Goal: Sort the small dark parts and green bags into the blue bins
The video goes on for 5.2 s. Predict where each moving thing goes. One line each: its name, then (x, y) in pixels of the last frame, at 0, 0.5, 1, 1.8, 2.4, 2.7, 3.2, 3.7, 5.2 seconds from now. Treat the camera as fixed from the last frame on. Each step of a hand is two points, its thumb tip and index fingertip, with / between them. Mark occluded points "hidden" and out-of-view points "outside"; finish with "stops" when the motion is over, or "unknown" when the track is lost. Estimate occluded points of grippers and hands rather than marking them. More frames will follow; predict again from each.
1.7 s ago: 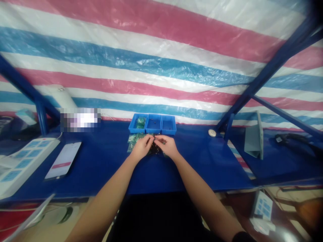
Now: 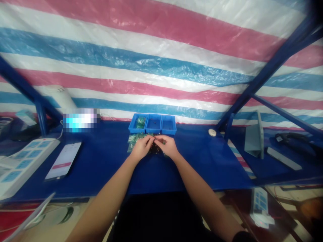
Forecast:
small dark part: (154, 138) (154, 137) (154, 137) (154, 137) (155, 137) (156, 136) (160, 133) hidden hidden
left hand: (153, 139)/(154, 142) (154, 140)/(155, 139) (153, 140)/(155, 141) (154, 140)/(154, 138) (154, 140)/(155, 139) (152, 138)/(153, 139) (151, 138)/(152, 138) (151, 138)/(152, 139) (158, 136)/(159, 136)
right hand: (156, 141)/(155, 137) (156, 140)/(156, 136) (156, 141)/(155, 136) (157, 140)/(156, 136) (156, 140)/(155, 136) (157, 140)/(156, 136) (162, 136)/(160, 133) (158, 140)/(154, 135) (161, 134)/(158, 133)

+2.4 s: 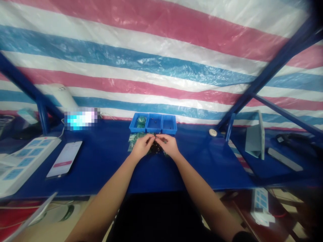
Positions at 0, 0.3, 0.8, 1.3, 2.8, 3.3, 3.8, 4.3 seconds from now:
small dark part: (155, 136) (156, 136) (161, 133) hidden hidden hidden hidden hidden
right hand: (157, 140)/(156, 136) (157, 139)/(157, 136) (162, 135)/(160, 132) (158, 140)/(154, 135) (161, 134)/(159, 133) (159, 136)/(157, 134) stops

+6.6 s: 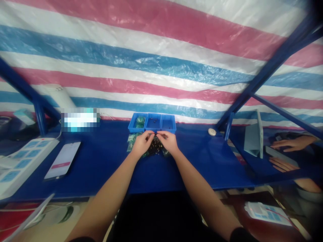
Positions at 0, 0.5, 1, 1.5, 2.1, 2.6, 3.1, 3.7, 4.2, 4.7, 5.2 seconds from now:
small dark part: (155, 134) (155, 134) (156, 135) (156, 134) (156, 135) (168, 129) stops
small dark part: hidden hidden hidden hidden hidden hidden hidden (169, 138) (156, 135) stops
right hand: (158, 135)/(157, 132) (158, 135)/(157, 133) (158, 135)/(157, 132) (158, 135)/(157, 132) (158, 135)/(157, 133) (168, 129)/(168, 128) (170, 135)/(168, 136) (169, 140)/(169, 138) (158, 136)/(158, 134) stops

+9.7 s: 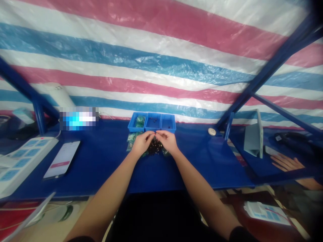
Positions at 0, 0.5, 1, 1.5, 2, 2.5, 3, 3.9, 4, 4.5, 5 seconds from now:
right hand: (157, 136)/(156, 132) (157, 135)/(156, 132) (157, 136)/(156, 132) (157, 135)/(157, 133) (157, 136)/(156, 132) (157, 136)/(157, 133) (158, 134)/(156, 130) (156, 138)/(152, 136) (155, 140)/(153, 137) (154, 142)/(154, 142) (159, 134)/(158, 128)

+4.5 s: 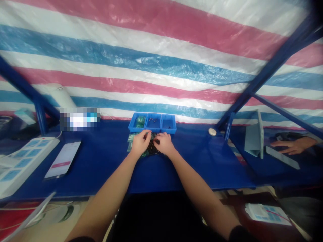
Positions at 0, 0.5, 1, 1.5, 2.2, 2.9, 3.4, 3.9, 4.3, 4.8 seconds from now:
right hand: (154, 142)/(154, 142) (159, 134)/(158, 128) (157, 135)/(157, 134) (158, 135)/(156, 133) stops

